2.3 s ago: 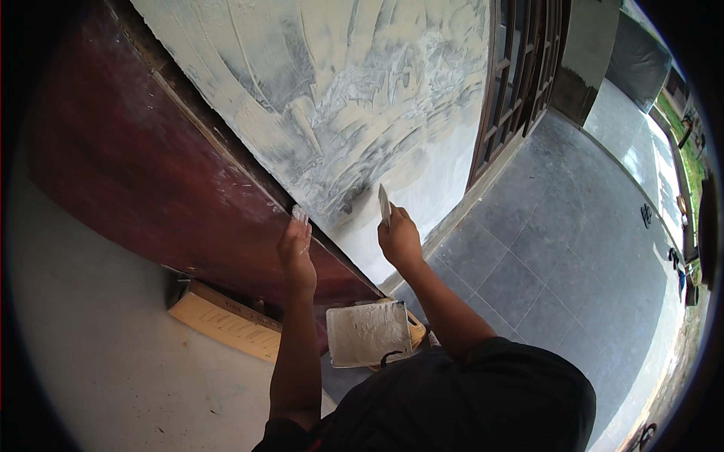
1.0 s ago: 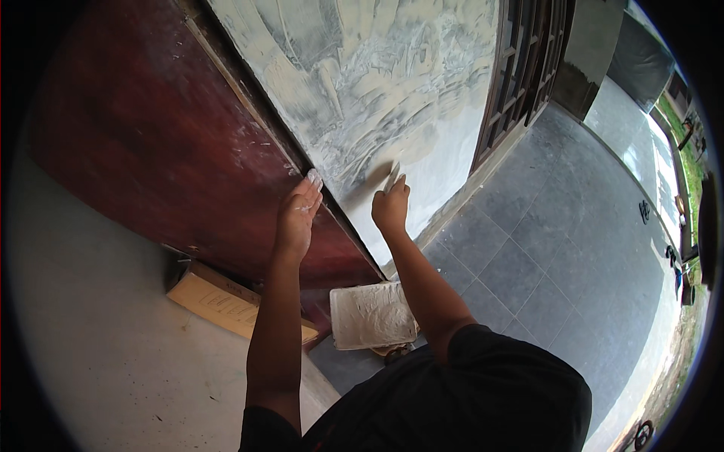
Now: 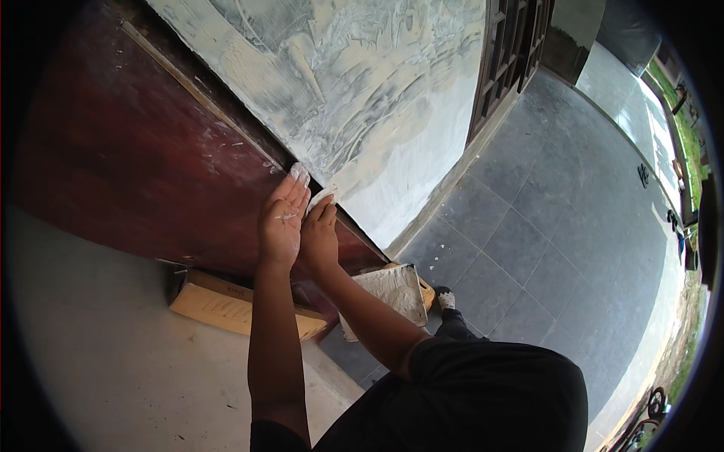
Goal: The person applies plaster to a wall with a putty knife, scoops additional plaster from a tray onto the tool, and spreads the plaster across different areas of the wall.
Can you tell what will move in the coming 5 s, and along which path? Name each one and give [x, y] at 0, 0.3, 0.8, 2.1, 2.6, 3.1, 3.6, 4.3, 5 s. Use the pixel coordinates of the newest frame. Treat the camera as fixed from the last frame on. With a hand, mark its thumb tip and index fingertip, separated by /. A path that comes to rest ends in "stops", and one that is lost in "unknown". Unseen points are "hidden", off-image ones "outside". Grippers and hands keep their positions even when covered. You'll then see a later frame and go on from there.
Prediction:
plaster-covered red putty knife: [321, 199] [354, 222] [413, 205] [418, 295] [413, 300] [407, 309] [413, 311] [409, 308] [407, 308]
left hand: [289, 205]/[296, 173] [293, 209]/[297, 178] [329, 249]/[326, 224] [398, 390]/[401, 374] [402, 353]/[414, 339] [402, 342]/[413, 332] [401, 341]/[413, 329] [403, 342]/[414, 326] [403, 348]/[412, 331]
right hand: [310, 223]/[334, 196] [357, 235]/[347, 219] [415, 212]/[405, 200] [426, 291]/[417, 288] [417, 299]/[410, 294] [409, 304]/[404, 299] [415, 305]/[409, 299] [410, 307]/[406, 303] [410, 301]/[406, 301]

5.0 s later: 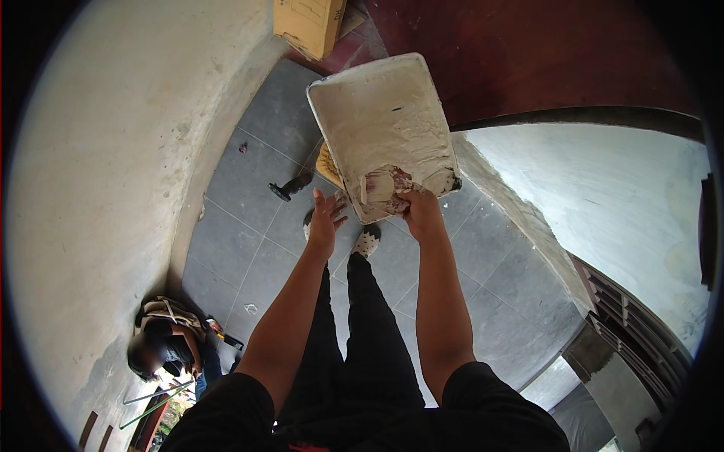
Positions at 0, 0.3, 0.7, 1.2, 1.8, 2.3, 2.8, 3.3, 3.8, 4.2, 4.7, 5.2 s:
plaster-covered red putty knife: [387, 186] [424, 199] [581, 246] [612, 298] hidden hidden hidden hidden hidden hidden hidden hidden
left hand: [315, 191]/[340, 195] [301, 197]/[331, 194] [397, 154]/[434, 162] [683, 194]/[625, 197] unknown
right hand: [401, 191]/[397, 182] [437, 210]/[431, 194] [583, 271]/[586, 229] [605, 323]/[614, 289] unknown

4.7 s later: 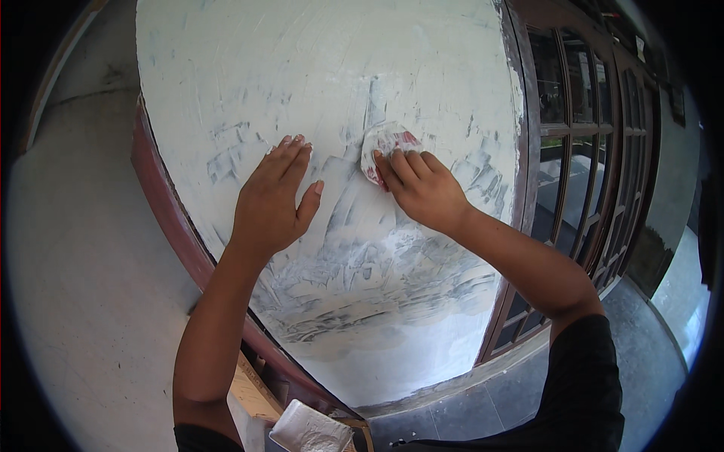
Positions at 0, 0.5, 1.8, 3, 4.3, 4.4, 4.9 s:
plaster-covered red putty knife: [386, 150] [390, 168] [361, 183] [395, 192] [444, 140] [447, 114] [455, 162]
left hand: [308, 180]/[304, 147] [318, 188]/[310, 158] [287, 190]/[292, 159] unknown
right hand: [400, 178]/[383, 152] [406, 193]/[385, 168] [377, 208]/[362, 187] [411, 216]/[396, 192] [461, 162]/[456, 133] [462, 139]/[456, 109] [468, 184]/[464, 157]

